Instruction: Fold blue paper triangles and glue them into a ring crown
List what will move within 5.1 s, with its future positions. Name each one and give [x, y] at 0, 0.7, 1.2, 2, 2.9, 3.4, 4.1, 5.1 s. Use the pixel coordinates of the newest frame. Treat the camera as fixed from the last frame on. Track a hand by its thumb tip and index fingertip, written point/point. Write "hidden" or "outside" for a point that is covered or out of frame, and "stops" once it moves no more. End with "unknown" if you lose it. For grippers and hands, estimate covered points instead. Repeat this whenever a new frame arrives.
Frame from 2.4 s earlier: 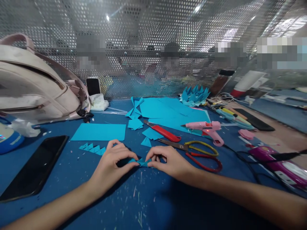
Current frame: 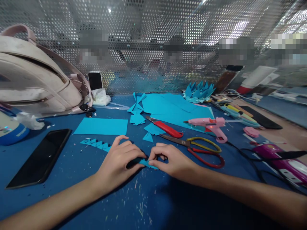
chain of folded blue paper triangles: [105, 147] [106, 144] [107, 142] [108, 142] [100, 155] [101, 158] [100, 160] [136, 141]
left hand: [144, 162]/[147, 159] [143, 160]/[147, 157] [144, 160]/[149, 158] [144, 161]/[150, 159] [146, 163]/[144, 169] [148, 167]/[147, 174] [146, 164]/[147, 169] [106, 149]/[107, 149]
right hand: [149, 162]/[151, 166] [149, 163]/[150, 164] [146, 164]/[154, 165] [149, 164]/[151, 166] [153, 163]/[151, 167] [151, 166]/[151, 171] [150, 169]/[149, 169] [167, 125]/[169, 128]

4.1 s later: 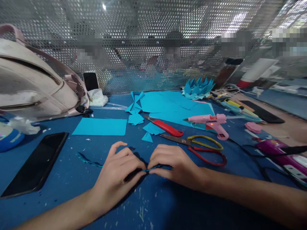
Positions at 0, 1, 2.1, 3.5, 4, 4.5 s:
chain of folded blue paper triangles: [96, 164] [134, 142] [151, 190] [146, 172] [149, 170] [146, 189]
left hand: [145, 166]/[146, 172] [103, 152]/[104, 152] [134, 161]/[135, 167] [139, 164]/[141, 167] [139, 166]/[142, 166] [150, 182]/[142, 177]
right hand: [150, 172]/[148, 171] [166, 125]/[168, 127] [170, 145]/[167, 150] [157, 174]/[157, 167] [158, 166]/[158, 164] [140, 158]/[132, 161]

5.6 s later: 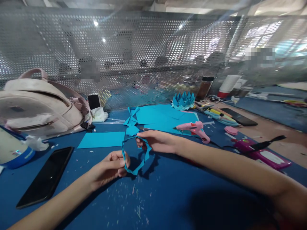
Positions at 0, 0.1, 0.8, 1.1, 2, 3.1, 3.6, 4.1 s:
chain of folded blue paper triangles: [140, 167] [141, 169] [145, 162] [139, 146] [136, 146] [125, 161] [138, 174] [139, 171]
left hand: [127, 162]/[127, 164] [128, 165]/[128, 168] [123, 154]/[123, 157] [124, 149]/[123, 150] [107, 140]/[108, 136] [111, 156]/[115, 150] [125, 158]/[131, 162] [131, 158]/[126, 176]
right hand: [136, 135]/[139, 141] [134, 136]/[139, 146] [139, 128]/[136, 138] [131, 150]/[130, 145] [146, 170]/[144, 173] [148, 159]/[145, 171] [149, 151]/[149, 163] [148, 153]/[149, 161]

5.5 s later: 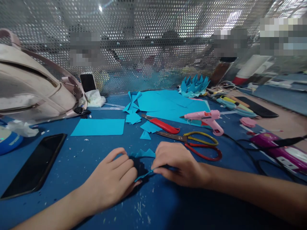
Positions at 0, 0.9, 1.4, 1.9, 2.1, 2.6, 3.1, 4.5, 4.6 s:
chain of folded blue paper triangles: [142, 155] [141, 167] [140, 167] [138, 167] [140, 163] [141, 158] [142, 141] [135, 144] [135, 144]
left hand: [138, 174]/[131, 180] [140, 171]/[129, 181] [139, 168]/[126, 178] [135, 179]/[131, 176] [134, 184]/[130, 186] [126, 165]/[133, 171] [116, 131]/[127, 127] [141, 156]/[139, 156] [140, 155]/[138, 156]
right hand: [155, 170]/[153, 173] [147, 164]/[151, 169] [145, 166]/[148, 171] [147, 168]/[148, 168] [151, 171]/[149, 168] [158, 158]/[158, 159] [160, 148]/[160, 149] [142, 160]/[145, 162] [143, 159]/[146, 164]

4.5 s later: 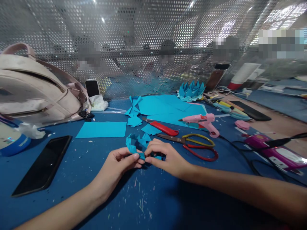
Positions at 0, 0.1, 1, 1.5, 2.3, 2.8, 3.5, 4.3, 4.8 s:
chain of folded blue paper triangles: [137, 144] [137, 145] [138, 146] [138, 143] [140, 154] [133, 151] [122, 146] stops
pink hot glue gun: [202, 121] [202, 121] [202, 121] [202, 121] [202, 121] [202, 121] [196, 113] [163, 136] [162, 137]
left hand: [143, 154]/[141, 155] [142, 154]/[140, 156] [143, 158]/[140, 160] [130, 146]/[132, 133] [143, 159]/[141, 161] [135, 152]/[131, 156] [123, 146]/[120, 152] [123, 147]/[121, 155] [123, 146]/[121, 155]
right hand: [143, 159]/[146, 161] [144, 158]/[147, 163] [147, 156]/[146, 162] [151, 157]/[150, 158] [145, 156]/[149, 157] [224, 137]/[226, 133] [195, 124]/[190, 122] [163, 143]/[162, 156] [161, 144]/[165, 156]

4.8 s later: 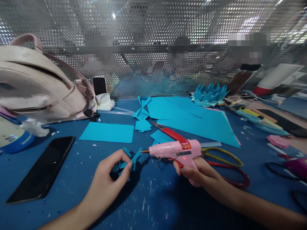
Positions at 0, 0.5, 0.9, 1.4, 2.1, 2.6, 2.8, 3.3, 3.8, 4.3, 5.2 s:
pink hot glue gun: [180, 153] [181, 150] [185, 149] [182, 154] [186, 152] [183, 162] [182, 161] [183, 160] [183, 159] [186, 159] [183, 160]
right hand: [179, 165]/[180, 176] [181, 161]/[180, 174] [184, 161]/[182, 174] [180, 165]/[183, 178] [183, 164]/[185, 177] [180, 176]/[178, 179] [179, 176]/[176, 177] [180, 174]/[177, 177] [179, 172]/[181, 178] [181, 174]/[180, 179] [178, 173]/[179, 180]

